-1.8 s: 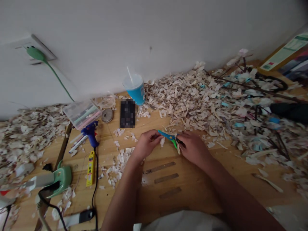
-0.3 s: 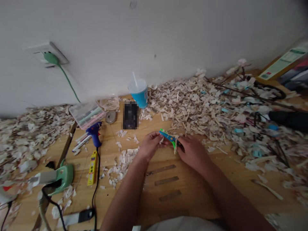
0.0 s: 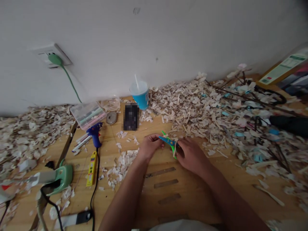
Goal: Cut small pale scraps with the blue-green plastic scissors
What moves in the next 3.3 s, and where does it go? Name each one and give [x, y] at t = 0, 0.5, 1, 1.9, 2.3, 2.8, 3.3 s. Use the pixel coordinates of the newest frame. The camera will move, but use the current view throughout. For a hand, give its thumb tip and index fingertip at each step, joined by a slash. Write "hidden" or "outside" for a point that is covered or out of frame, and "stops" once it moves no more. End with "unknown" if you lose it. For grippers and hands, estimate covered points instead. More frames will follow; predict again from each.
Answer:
small pale scrap: [162, 141] [162, 138] [162, 137] [159, 135] [159, 136] [159, 134] [166, 135]

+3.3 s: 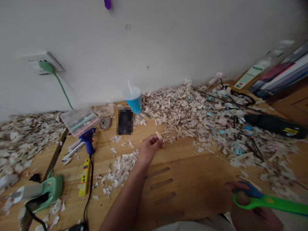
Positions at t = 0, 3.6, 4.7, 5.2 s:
left hand: [164, 139]/[163, 141] [117, 134]/[122, 122] unknown

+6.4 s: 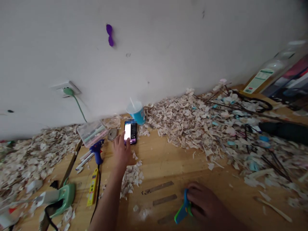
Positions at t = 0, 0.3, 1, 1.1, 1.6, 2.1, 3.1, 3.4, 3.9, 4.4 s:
blue-green plastic scissors: [184, 209] [183, 208] [183, 207] [183, 207] [202, 181] [217, 171] [216, 172] [217, 170] [222, 172] [208, 170]
left hand: [127, 138]/[124, 131] [130, 139]/[131, 133] [129, 139]/[130, 133] [129, 139]/[129, 134] [158, 154]/[156, 140] [178, 107]/[179, 104] [176, 90]/[173, 94] [169, 105]/[171, 104] [178, 114]/[175, 116] [177, 137]/[175, 132]
right hand: [192, 204]/[188, 206] [191, 203]/[187, 206] [191, 204]/[188, 206] [191, 204]/[188, 206] [201, 185]/[199, 171] [209, 174]/[216, 160] [212, 175]/[214, 162] [213, 174]/[214, 163] [212, 174]/[213, 163] [207, 174]/[209, 161]

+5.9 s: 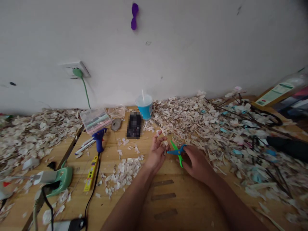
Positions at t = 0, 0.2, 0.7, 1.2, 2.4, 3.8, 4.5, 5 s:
blue-green plastic scissors: [178, 152] [176, 154] [178, 150] [179, 148] [182, 153] [183, 157] [185, 155] [183, 156]
long pale scrap: [162, 138] [162, 140] [170, 144] [171, 142] [175, 148] [175, 153] stops
left hand: [168, 144]/[161, 133] [166, 143]/[161, 135] [170, 146]/[168, 146] [173, 146]/[174, 146] [170, 154]/[177, 151] [176, 156]/[177, 159] [179, 156]/[179, 158] [179, 152]/[177, 155]
right hand: [183, 160]/[181, 152] [181, 160]/[179, 152] [180, 157]/[181, 151] [183, 155]/[184, 147] [188, 160]/[187, 156] [190, 161]/[186, 158] [193, 159]/[188, 157] [189, 161]/[186, 156]

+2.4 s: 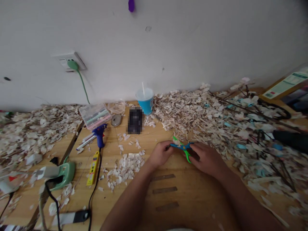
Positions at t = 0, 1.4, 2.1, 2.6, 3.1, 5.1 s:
blue-green plastic scissors: [183, 148] [184, 151] [187, 149] [185, 151] [184, 150] [206, 165]
long pale scrap: [176, 142] [176, 148] [179, 147] [178, 148] [171, 146] [185, 158]
left hand: [171, 149]/[179, 146] [178, 151]/[179, 154] [181, 151]/[180, 153] [181, 147]/[179, 150] [179, 149]/[176, 152] unknown
right hand: [190, 155]/[188, 150] [192, 156]/[188, 153] [195, 154]/[189, 151] [190, 156]/[188, 150] [192, 154]/[190, 153] [206, 173]/[206, 164]

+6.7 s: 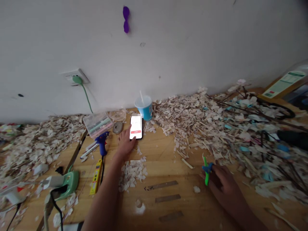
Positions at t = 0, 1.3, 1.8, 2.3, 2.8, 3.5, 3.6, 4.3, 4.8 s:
blue-green plastic scissors: [207, 169] [231, 180] [205, 162] [187, 152] [186, 150] [186, 151] [186, 152] [186, 154] [216, 143]
long pale scrap: [187, 164] [187, 164] [173, 141] [164, 145] [167, 145] [171, 146] [172, 146] [179, 148] [189, 169]
left hand: [134, 137]/[131, 126] [178, 169]/[184, 160] [175, 147]/[175, 147] [167, 146]/[168, 147] [170, 147]/[168, 148] [172, 148]/[175, 152] [173, 149]/[177, 152] [179, 155]/[181, 155] [185, 172]/[186, 170]
right hand: [206, 177]/[206, 169] [211, 182]/[208, 171] [203, 171]/[204, 161] [191, 159]/[193, 150] [191, 158]/[192, 148] [191, 158]/[192, 150] [191, 159]/[192, 151] [191, 162]/[189, 155] [207, 152]/[205, 148]

